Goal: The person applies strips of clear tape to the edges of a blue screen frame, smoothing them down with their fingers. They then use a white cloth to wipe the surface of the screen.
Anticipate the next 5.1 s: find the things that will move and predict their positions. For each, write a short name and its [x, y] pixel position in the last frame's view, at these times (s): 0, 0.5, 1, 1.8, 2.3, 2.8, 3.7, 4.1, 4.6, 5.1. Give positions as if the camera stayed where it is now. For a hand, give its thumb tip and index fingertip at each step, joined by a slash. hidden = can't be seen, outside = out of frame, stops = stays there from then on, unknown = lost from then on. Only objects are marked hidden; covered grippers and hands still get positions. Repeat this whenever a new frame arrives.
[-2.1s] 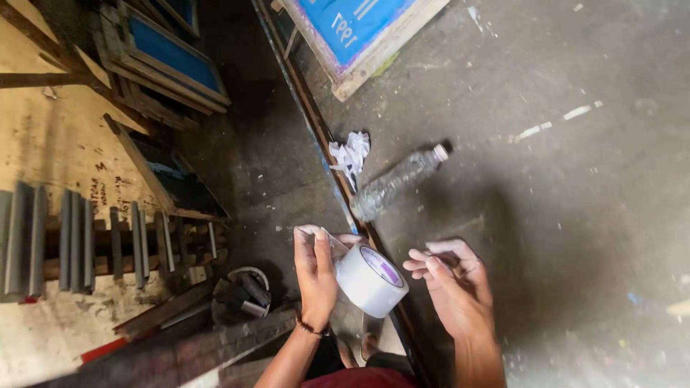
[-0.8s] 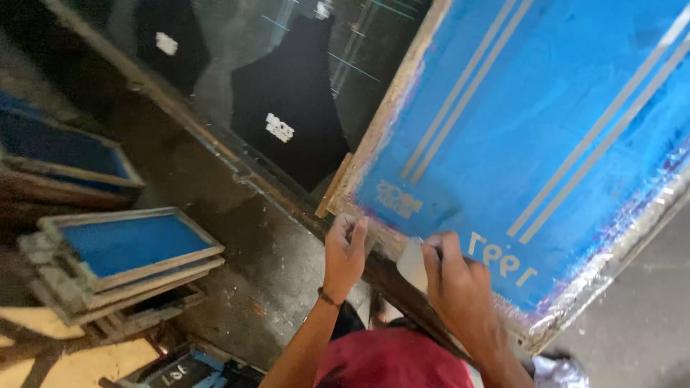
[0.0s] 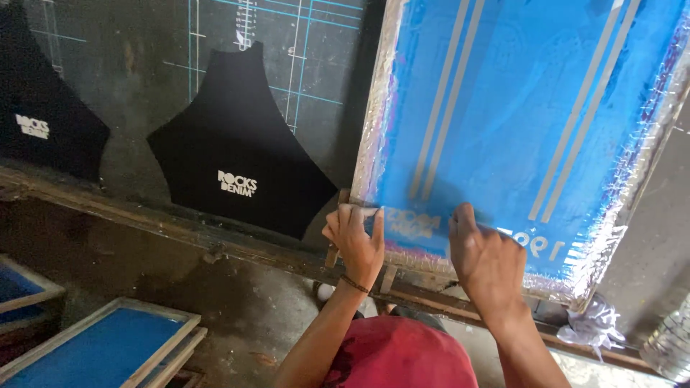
left hand: [380, 206]/[373, 218] [380, 201]/[371, 217] [382, 203]/[373, 218] [383, 202]/[364, 209] [381, 195]/[360, 203] [385, 200]/[365, 207] [433, 212]/[420, 199] [430, 211]/[417, 200] stops
right hand: [459, 221]/[464, 227] [456, 214]/[461, 216] [459, 216]/[460, 220] [458, 217]/[460, 224] [457, 219]/[461, 225] [458, 220]/[464, 225] [482, 221]/[477, 219] [473, 213]/[471, 213] [473, 210]/[474, 217] [477, 212]/[477, 212]

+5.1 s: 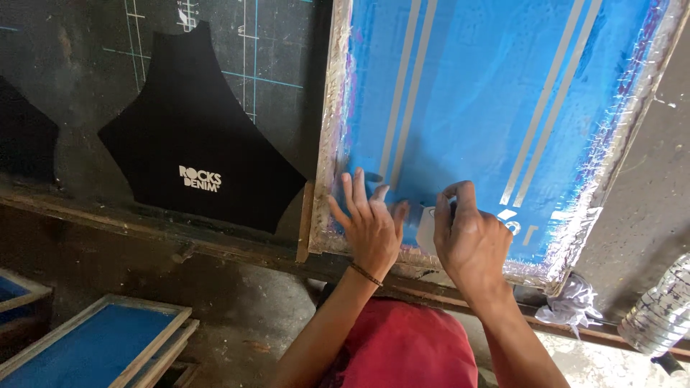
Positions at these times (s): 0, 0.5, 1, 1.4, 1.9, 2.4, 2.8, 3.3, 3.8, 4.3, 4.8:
roll of clear tape: [431, 230] [434, 232] [455, 244] [451, 246] [454, 254] [451, 250] [430, 247] [436, 245] [478, 264] [524, 285] [465, 303]
left hand: [407, 197]/[384, 184] [450, 271]/[424, 223] [425, 253]/[420, 232] [413, 252]/[416, 227] [416, 254]/[417, 225] [415, 254]/[416, 228] [412, 260]/[413, 229] [422, 211]/[406, 171] [428, 217]/[409, 173] [440, 224]/[415, 173] [434, 287]/[437, 282]
right hand: [448, 198]/[448, 198] [444, 201]/[446, 204] [434, 206]/[423, 200] [434, 203]/[420, 211] [431, 216]/[422, 214] [441, 208]/[416, 197] [450, 236]/[450, 230] [449, 236]/[449, 227] [499, 259]/[501, 259] [564, 278]/[570, 277] [498, 305]/[505, 308]

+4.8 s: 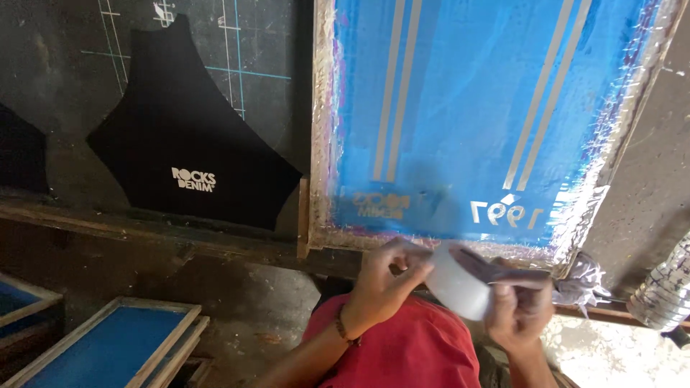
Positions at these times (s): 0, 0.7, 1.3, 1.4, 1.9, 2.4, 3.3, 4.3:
roll of clear tape: [461, 280] [391, 279] [413, 250] [422, 245] [435, 236] hidden hidden hidden
left hand: [429, 266]/[432, 262] [357, 268]/[359, 266] [367, 230]/[365, 236] [359, 224]/[358, 235] [351, 223]/[352, 235] [343, 217]/[338, 228] [345, 214]/[334, 232] [342, 214]/[322, 222]
right hand: [495, 279]/[502, 281] [402, 278]/[399, 261] [425, 236]/[423, 228] [432, 226]/[432, 221] [439, 218]/[438, 219] [427, 208]/[430, 214] [430, 223]/[426, 218] [426, 208]/[430, 221]

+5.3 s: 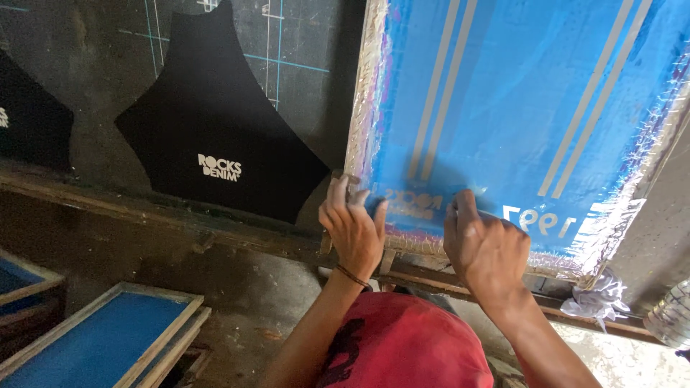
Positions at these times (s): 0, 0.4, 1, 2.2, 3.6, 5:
roll of clear tape: hidden [453, 242] [449, 244] [443, 235] [460, 250] [437, 242]
left hand: [386, 196]/[366, 190] [399, 198]/[383, 189] [415, 210]/[401, 199] [438, 202]/[416, 186] [432, 255]/[421, 241] [429, 211]/[408, 180]
right hand: [466, 207]/[465, 217] [458, 224]/[468, 222] [460, 226]/[472, 229] [461, 203]/[466, 204] [418, 213]/[427, 216] [453, 223]/[458, 228]

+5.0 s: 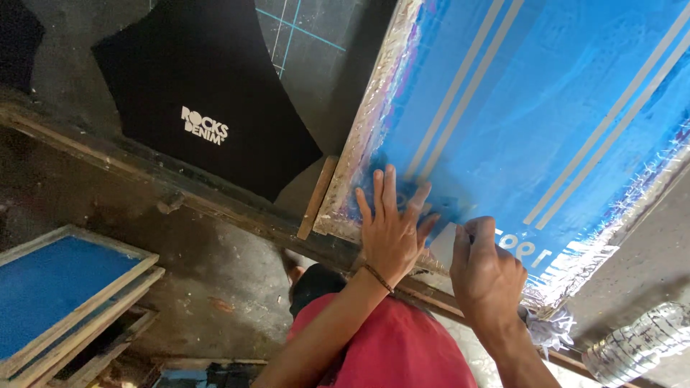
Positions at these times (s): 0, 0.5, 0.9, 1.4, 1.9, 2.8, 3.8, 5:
roll of clear tape: [446, 247] [461, 254] [464, 249] [481, 280] [561, 313] [492, 305] [483, 298] [473, 283]
left hand: [439, 216]/[425, 181] [441, 214]/[422, 181] [439, 216]/[425, 182] [439, 210]/[423, 178] [404, 225]/[386, 197] [421, 254]/[429, 217] [404, 250]/[411, 211] [372, 251]/[388, 213]
right hand: [466, 230]/[470, 236] [483, 237]/[491, 244] [484, 229]/[492, 233] [473, 271]/[478, 279] [606, 305]/[611, 311] [531, 300]/[532, 305] [530, 298]/[527, 303] [521, 284]/[517, 290]

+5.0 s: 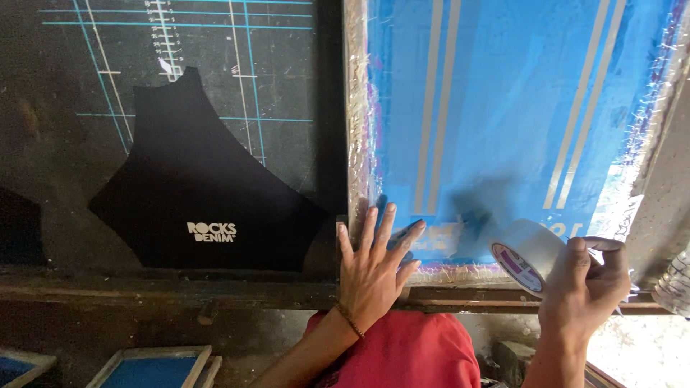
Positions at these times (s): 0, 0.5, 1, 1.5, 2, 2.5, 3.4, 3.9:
roll of clear tape: [528, 257] [525, 254] [527, 264] [539, 266] [548, 272] [544, 276] [529, 275] [527, 292]
left hand: [419, 262]/[420, 224] [395, 258]/[393, 221] [408, 235]/[383, 192] [393, 237]/[389, 201] [447, 268]/[446, 226] [437, 280]/[442, 243] [398, 254]/[395, 219] [477, 259]/[476, 224]
right hand: [574, 241]/[573, 247] [575, 242]/[572, 248] [577, 249]/[572, 255] [592, 252]/[587, 258] [598, 256]/[597, 266] [591, 258]/[588, 266] [577, 257]/[577, 264] [575, 295]/[578, 291]

